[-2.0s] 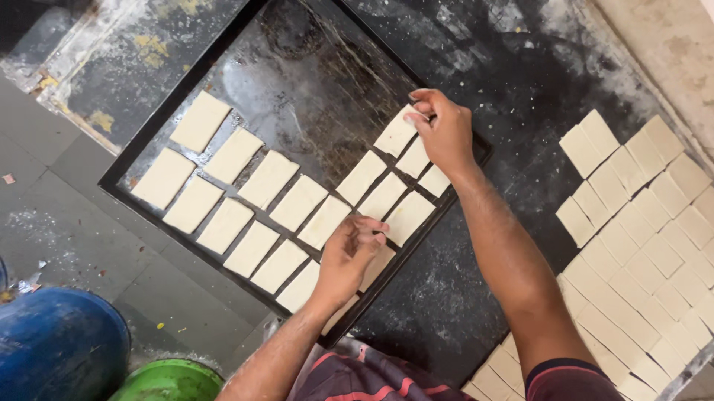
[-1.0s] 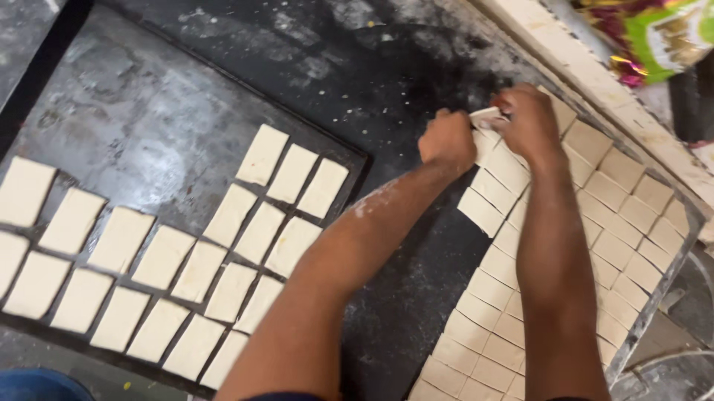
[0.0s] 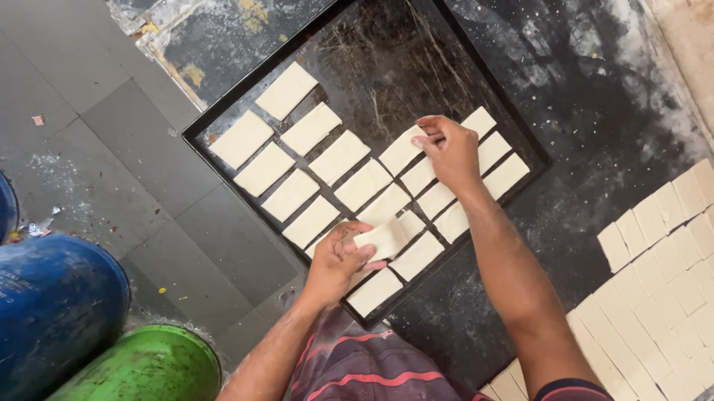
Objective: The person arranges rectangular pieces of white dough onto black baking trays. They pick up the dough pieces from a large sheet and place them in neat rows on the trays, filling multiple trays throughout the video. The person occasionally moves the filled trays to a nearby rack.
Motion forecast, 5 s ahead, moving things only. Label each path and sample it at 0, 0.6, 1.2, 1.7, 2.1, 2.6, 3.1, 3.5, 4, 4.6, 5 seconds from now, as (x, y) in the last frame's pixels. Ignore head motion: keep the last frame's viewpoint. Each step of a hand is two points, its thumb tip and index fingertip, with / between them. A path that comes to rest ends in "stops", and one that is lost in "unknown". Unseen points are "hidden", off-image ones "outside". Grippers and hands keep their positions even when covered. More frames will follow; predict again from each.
rectangular dough piece: (380, 241) (450, 100) stops
rectangular dough piece: hidden hidden (702, 182) (704, 209) (584, 152) (368, 108) (373, 118) stops
rectangular dough piece: (614, 247) (614, 247) (614, 247) (630, 278) (515, 276) (338, 245) (375, 135) (444, 83) (441, 67) stops
rectangular dough piece: hidden hidden hidden hidden hidden hidden hidden hidden hidden (701, 206) (603, 112)
rectangular dough piece: hidden hidden hidden hidden hidden (632, 239) (632, 239) (632, 239) (632, 239) (656, 266) (540, 225)
left hand: (369, 248)/(369, 230) (410, 178)/(406, 158) (574, 236)/(557, 220) (616, 258)/(619, 251) (517, 283)/(507, 274) (333, 255)/(333, 233) (355, 144)/(357, 126) (405, 154)/(407, 145) (606, 220)/(597, 218) (646, 232)/(641, 226) (551, 226)/(554, 209)
right hand: (414, 138)/(419, 123) (463, 86)/(474, 64) (649, 178)/(665, 170) (698, 201)/outside (610, 149)/(630, 133) (375, 98)/(381, 79) (386, 117)/(385, 100) (454, 62)/(470, 41) (691, 185)/(710, 177) (696, 205)/outside (619, 109)/(639, 89)

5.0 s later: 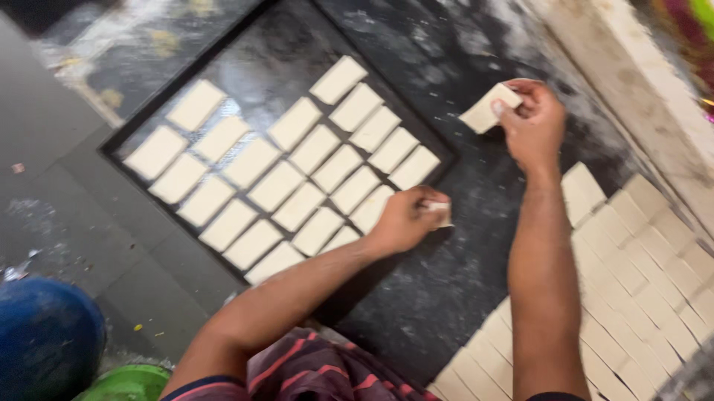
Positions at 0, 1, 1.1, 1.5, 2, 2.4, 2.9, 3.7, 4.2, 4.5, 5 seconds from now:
rectangular dough piece: (489, 108) (321, 91) (305, 89) (238, 83) stops
rectangular dough piece: (438, 213) (218, 107) (230, 89) (217, 63) (217, 63) (217, 63) (217, 63) (217, 63) (217, 63) hidden hidden
rectangular dough piece: hidden hidden hidden hidden (560, 169) (541, 196) (574, 193) (281, 56) outside outside outside
rectangular dough piece: hidden hidden hidden hidden hidden (532, 207) (538, 219) (161, 133) (61, 63) outside outside
left hand: (444, 212)/(446, 197) (168, 102)/(179, 89) (158, 107)/(164, 91) (189, 188)/(196, 177) (394, 219)/(402, 211) (517, 207)/(510, 191) (513, 204)/(516, 197) (198, 154)/(196, 135) (128, 99)/(141, 88) (114, 40)/(141, 33) (74, 132)/(66, 135)
right hand: (494, 104)/(507, 85) (220, 78)/(220, 71) (217, 62)/(224, 44) (233, 57)/(237, 40) (495, 177)/(508, 172) (529, 189)/(548, 179) (570, 204)/(582, 203) (321, 61)/(333, 38) (251, 9)/outside (213, 15)/outside (240, 59)/(253, 41)

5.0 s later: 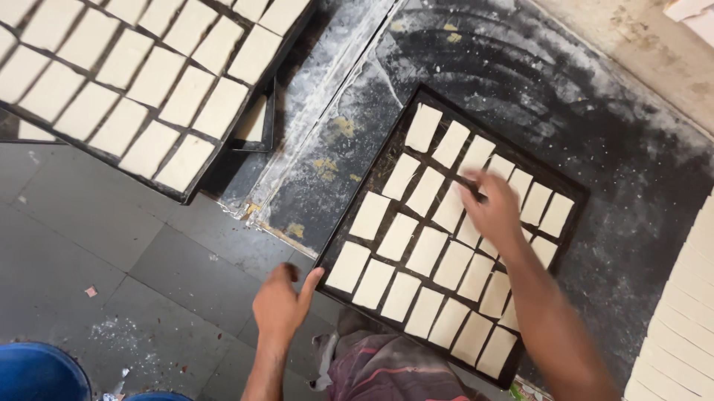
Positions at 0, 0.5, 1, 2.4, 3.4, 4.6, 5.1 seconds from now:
black baking tray: (452, 236) (446, 228) (434, 222) (214, 113) hidden hidden hidden
left hand: (319, 273)/(294, 276) (327, 256)/(310, 293) (315, 274)/(312, 289) (79, 262)/(103, 262) unknown
right hand: (460, 187)/(466, 172) (527, 308)/(525, 315) (491, 257)/(492, 271) (155, 127)/(166, 110) outside outside outside

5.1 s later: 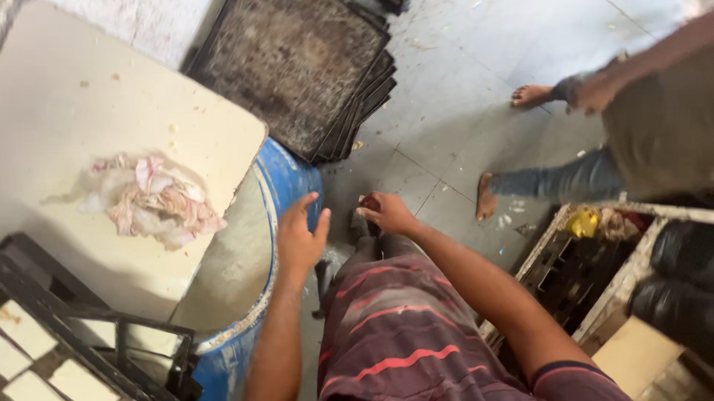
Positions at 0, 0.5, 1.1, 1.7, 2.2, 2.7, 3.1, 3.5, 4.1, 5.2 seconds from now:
scratched dark baking tray: (290, 67) (336, 63) (302, 17) (380, 137) (353, 254) (448, 318) (456, 400) outside outside outside
left hand: (328, 214)/(317, 199) (349, 219)/(345, 199) (330, 201)/(319, 183) (312, 193)/(305, 176) (279, 199)/(280, 184) (278, 361)/(293, 279) (239, 366)/(234, 311) outside/(268, 371) outside outside
right hand: (360, 211)/(366, 202) (351, 156)/(361, 154) (344, 97)/(349, 107) (434, 198)/(447, 197) (409, 275)/(419, 267) (492, 338)/(504, 329) outside/(504, 399) outside outside outside

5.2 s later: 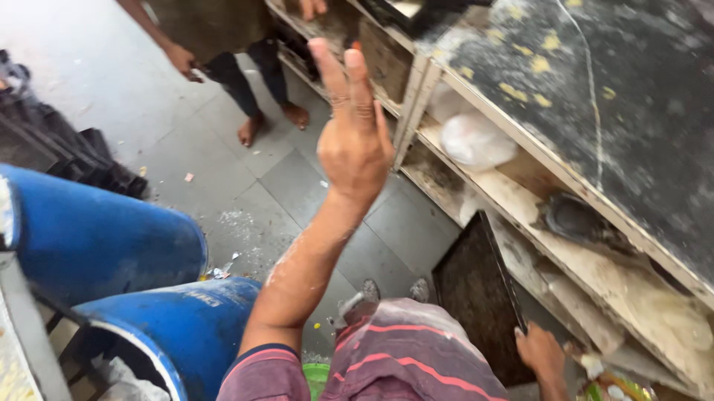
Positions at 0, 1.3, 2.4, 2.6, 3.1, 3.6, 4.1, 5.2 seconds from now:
scratched dark baking tray: (480, 301) (508, 227) (516, 181) (523, 190) (556, 238) stops
rectangular dough piece: hidden hidden hidden hidden hidden outside outside (697, 345)
rectangular dough piece: hidden hidden hidden hidden hidden outside outside (660, 368)
left hand: (366, 108)/(359, 69) (373, 245)/(368, 237) (450, 163)/(441, 177) (464, 167)/(448, 166) outside outside (705, 393)/(686, 389) (616, 363)/(604, 346)
right hand: (517, 327)/(529, 323) (603, 339)/(603, 335) (695, 304)/(673, 319) outside/(708, 356) outside outside outside (642, 341)/(624, 324)

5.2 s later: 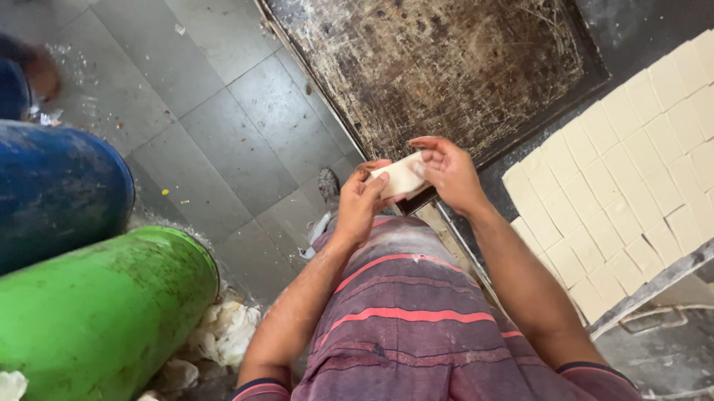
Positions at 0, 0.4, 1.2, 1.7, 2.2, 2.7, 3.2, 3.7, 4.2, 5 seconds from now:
rectangular dough piece: (454, 171) (420, 163) stops
rectangular dough piece: (398, 177) (404, 163) (400, 139) stops
rectangular dough piece: hidden hidden (528, 156) (548, 131) (372, 106) (387, 122) (403, 138) stops
rectangular dough piece: hidden hidden (502, 189) (501, 172) (317, 179) (374, 127) (394, 117) (353, 119) stops
rectangular dough piece: hidden hidden hidden hidden hidden hidden hidden (594, 151) (558, 155) (363, 69)
rectangular dough piece: hidden hidden hidden hidden hidden hidden hidden (578, 170) (560, 187) (333, 156)
left hand: (382, 176)/(386, 164) (331, 183)/(332, 176) (506, 181)/(502, 156) (502, 174)/(497, 161) (308, 176)/(295, 162) (351, 124)/(348, 111) (337, 168)/(330, 155) (547, 205)/(538, 184) (552, 177)/(533, 165) (329, 163)/(333, 154)
right hand: (416, 162)/(412, 148) (417, 155)/(419, 142) (525, 151)/(522, 139) (552, 132)/(550, 117) (381, 101)/(381, 79) (383, 99)/(378, 85) (400, 96)/(402, 80) (592, 146)/(597, 138) (563, 156)/(559, 143) (375, 61)/(377, 45)

